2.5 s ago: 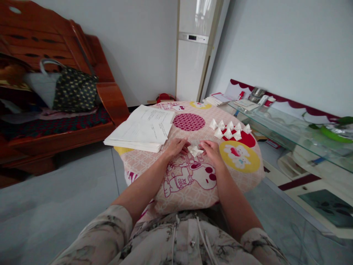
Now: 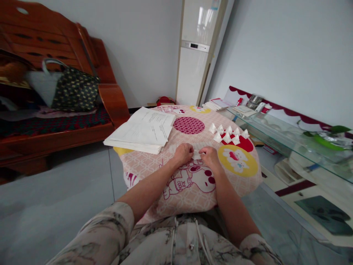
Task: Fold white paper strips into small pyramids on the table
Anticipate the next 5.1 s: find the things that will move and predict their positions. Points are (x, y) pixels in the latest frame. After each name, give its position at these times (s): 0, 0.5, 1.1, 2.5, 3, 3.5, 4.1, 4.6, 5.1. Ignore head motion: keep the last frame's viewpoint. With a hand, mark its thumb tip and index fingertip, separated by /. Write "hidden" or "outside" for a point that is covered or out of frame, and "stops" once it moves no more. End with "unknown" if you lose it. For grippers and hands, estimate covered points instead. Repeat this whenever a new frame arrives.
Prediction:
folded white paper pyramid: (196, 155) (196, 153) (194, 153) (198, 143) (244, 139) stops
left hand: (190, 153)/(192, 153) (190, 145)/(191, 146) (185, 146)/(186, 148) (178, 144)/(182, 142) (181, 145)/(184, 144) (182, 146)/(185, 146) (183, 148)/(186, 148) stops
right hand: (202, 155)/(197, 154) (203, 147)/(201, 149) (203, 155)/(201, 153) (203, 150)/(202, 152) (245, 143)/(241, 142) (244, 141)/(239, 142) (241, 140)/(237, 139) unknown

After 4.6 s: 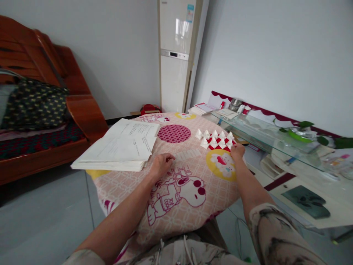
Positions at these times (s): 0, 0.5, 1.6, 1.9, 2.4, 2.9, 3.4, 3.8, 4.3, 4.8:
small white paper slip: (143, 146) (143, 146) (142, 144) (141, 144) (147, 143) (176, 153) stops
left hand: (170, 160)/(174, 160) (170, 160)/(174, 160) (152, 154)/(153, 148) (150, 155)/(149, 151) (152, 148)/(153, 149) (177, 159)/(176, 162) (178, 160)/(176, 161) stops

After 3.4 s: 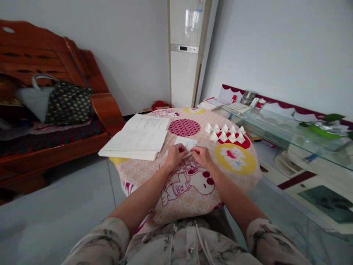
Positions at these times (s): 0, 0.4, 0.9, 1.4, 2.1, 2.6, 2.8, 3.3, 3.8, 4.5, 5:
left hand: (187, 152)/(186, 153) (187, 152)/(188, 153) (186, 153)/(187, 154) (185, 153)/(186, 154) (185, 153)/(186, 154) (184, 152)/(186, 153) (183, 152)/(185, 153) (182, 152)/(184, 152) (181, 152)/(183, 152) (182, 150)/(181, 153) (180, 147)/(179, 152)
right hand: (193, 152)/(190, 154) (191, 151)/(189, 152) (192, 153)/(190, 155) (194, 151)/(193, 153) (194, 150)/(193, 153) (198, 149)/(197, 150) (200, 148)/(198, 149) (202, 148)/(201, 148) (204, 147)/(203, 147) (202, 145)/(202, 146) (199, 148)/(199, 149)

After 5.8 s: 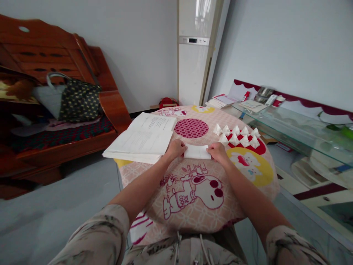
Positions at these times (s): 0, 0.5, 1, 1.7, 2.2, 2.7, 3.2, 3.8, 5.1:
left hand: (185, 148)/(185, 152) (185, 151)/(184, 154) (186, 150)/(184, 156) (185, 150)/(184, 154) (183, 150)/(188, 148) (192, 156)/(197, 157) (190, 160)/(198, 161) (189, 163)/(197, 163) unknown
right hand: (208, 150)/(207, 153) (208, 150)/(209, 154) (207, 151)/(209, 153) (207, 150)/(209, 154) (207, 150)/(209, 154) (207, 150)/(209, 154) (209, 147)/(209, 149) (201, 160)/(200, 161) (200, 159)/(198, 159)

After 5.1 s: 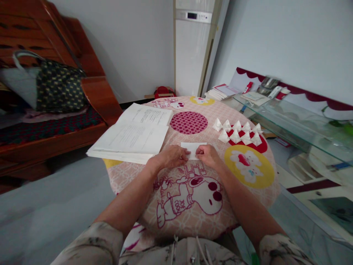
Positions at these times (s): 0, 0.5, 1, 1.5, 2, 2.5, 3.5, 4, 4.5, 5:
right hand: (198, 156)/(196, 156) (197, 157)/(196, 157) (198, 157)/(197, 155) (191, 157)/(192, 158) (191, 154)/(188, 153) (186, 158)/(187, 157) (199, 156)/(196, 155) (201, 162)/(206, 166) (202, 160)/(211, 163) (201, 159)/(208, 162)

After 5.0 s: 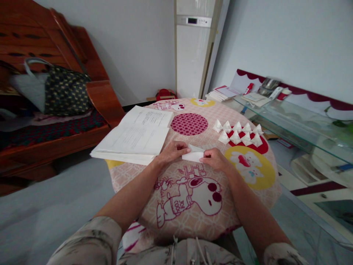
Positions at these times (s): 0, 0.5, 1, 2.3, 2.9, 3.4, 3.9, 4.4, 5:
left hand: (191, 151)/(187, 154) (185, 148)/(180, 145) (188, 148)/(183, 141) (188, 149)/(185, 142) (186, 143)/(188, 144) (191, 154)/(192, 156) (189, 149)/(187, 149) stops
right hand: (201, 160)/(208, 163) (201, 159)/(207, 162) (201, 159)/(207, 162) (200, 160)/(208, 163) (204, 159)/(199, 160) (203, 154)/(202, 156) (202, 153)/(201, 153) (201, 153)/(197, 152) (201, 152)/(197, 150)

